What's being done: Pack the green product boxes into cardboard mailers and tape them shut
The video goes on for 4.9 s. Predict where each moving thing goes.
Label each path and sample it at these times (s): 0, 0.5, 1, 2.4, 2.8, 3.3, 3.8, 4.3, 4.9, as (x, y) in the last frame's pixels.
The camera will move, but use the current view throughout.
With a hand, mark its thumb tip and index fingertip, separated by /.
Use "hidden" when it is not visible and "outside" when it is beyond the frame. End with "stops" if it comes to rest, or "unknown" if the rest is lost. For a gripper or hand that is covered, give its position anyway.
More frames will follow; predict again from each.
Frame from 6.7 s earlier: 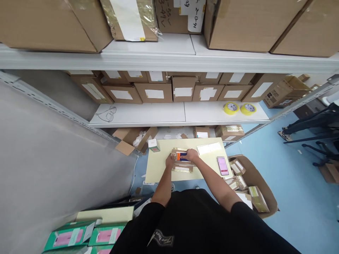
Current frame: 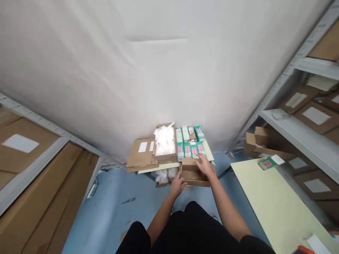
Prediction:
brown cardboard mailer box: (195, 174) (164, 173) (163, 172) (263, 197) (282, 197) (278, 186) stops
green product box: (270, 162) (270, 162) (270, 162) (270, 162) (270, 162) (270, 162) (262, 152) (276, 161) (277, 191)
wad of white packing paper: hidden hidden (154, 144) (279, 203) (296, 191) (286, 168) (285, 166) (285, 166) hidden
left hand: (185, 184)/(185, 183) (155, 182)/(155, 181) (155, 182)/(155, 180) (241, 194)/(244, 194) (259, 188)/(261, 190) (262, 172)/(266, 172) (263, 152)/(268, 147) (274, 154)/(280, 148) (269, 178)/(279, 172)
right hand: (196, 161)/(195, 155) (161, 148)/(163, 145) (163, 145)/(163, 145) (290, 214)/(294, 206) (304, 212)/(313, 209) (283, 173)/(289, 173) (263, 150)/(269, 148) (275, 166)/(291, 166) (285, 200)/(306, 203)

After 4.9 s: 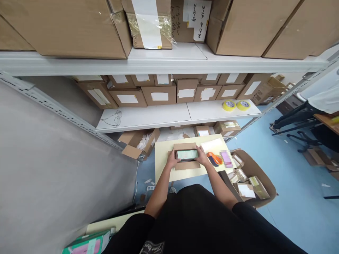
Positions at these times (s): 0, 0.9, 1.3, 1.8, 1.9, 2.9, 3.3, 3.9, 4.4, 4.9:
brown cardboard mailer box: (187, 157) (186, 161) (185, 180) (186, 219) (183, 237) outside outside outside outside (196, 203)
green product box: (187, 155) (186, 164) (184, 181) (183, 213) (181, 228) outside outside outside outside (193, 199)
wad of white packing paper: hidden hidden hidden hidden hidden hidden outside outside outside (195, 204)
left hand: (181, 160)/(176, 149) (183, 171)/(183, 171) (186, 194)/(187, 191) (189, 233)/(188, 229) (189, 250)/(187, 246) outside outside outside outside (195, 217)/(194, 213)
right hand: (195, 158)/(196, 146) (199, 160)/(197, 150) (194, 177)/(188, 167) (192, 207)/(182, 198) (188, 222)/(176, 215) outside outside outside outside (211, 191)/(205, 180)

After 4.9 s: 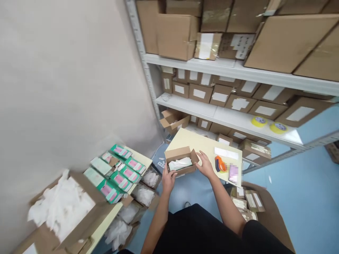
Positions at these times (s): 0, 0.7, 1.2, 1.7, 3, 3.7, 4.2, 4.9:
brown cardboard mailer box: (181, 162) (197, 145) (197, 147) (196, 147) (196, 147) stops
orange and blue tape dispenser: (220, 164) (220, 164) (220, 164) (220, 164) (220, 164) (219, 161) (214, 163) (201, 142)
green product box: (181, 166) (196, 145) (195, 145) hidden hidden hidden hidden hidden
wad of white packing paper: (180, 164) (196, 143) (196, 143) (196, 144) hidden hidden hidden hidden
left hand: (175, 173)/(176, 172) (191, 147)/(191, 147) (187, 142)/(188, 138) (187, 151)/(192, 143) unknown
right hand: (195, 162)/(196, 153) (210, 151)/(213, 144) (206, 150)/(212, 146) (196, 155)/(201, 149) (204, 150)/(210, 147) (213, 165)/(216, 162) (212, 163)/(214, 163) (199, 142)/(201, 143)

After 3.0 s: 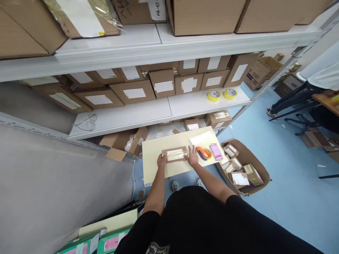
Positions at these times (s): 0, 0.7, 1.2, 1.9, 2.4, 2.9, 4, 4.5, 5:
orange and blue tape dispenser: (203, 153) (202, 151) (200, 156) (180, 152) (182, 156) (186, 157) (177, 154) stops
right hand: (186, 155)/(189, 147) (200, 160)/(201, 154) (199, 159)/(201, 157) (178, 156)/(179, 153) (182, 162)/(183, 157) (186, 164)/(185, 158) (176, 155)/(181, 152) stops

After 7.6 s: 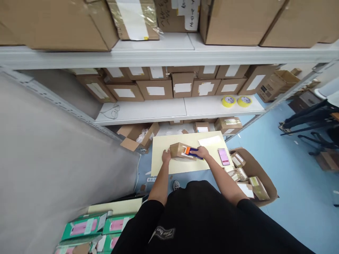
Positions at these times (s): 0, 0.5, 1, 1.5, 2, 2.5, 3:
brown cardboard mailer box: (185, 154) (178, 154) (197, 154) (188, 153) (178, 152) (193, 151) (193, 150)
orange and blue tape dispenser: (192, 152) (180, 153) (211, 155) (206, 151) (183, 149) (213, 151) (205, 153)
right hand: (190, 152)/(197, 154) (180, 153)/(184, 153) (212, 156)/(216, 155) (207, 151)/(212, 152) (182, 150)/(187, 148) (214, 152)/(219, 151) (205, 153)/(208, 153)

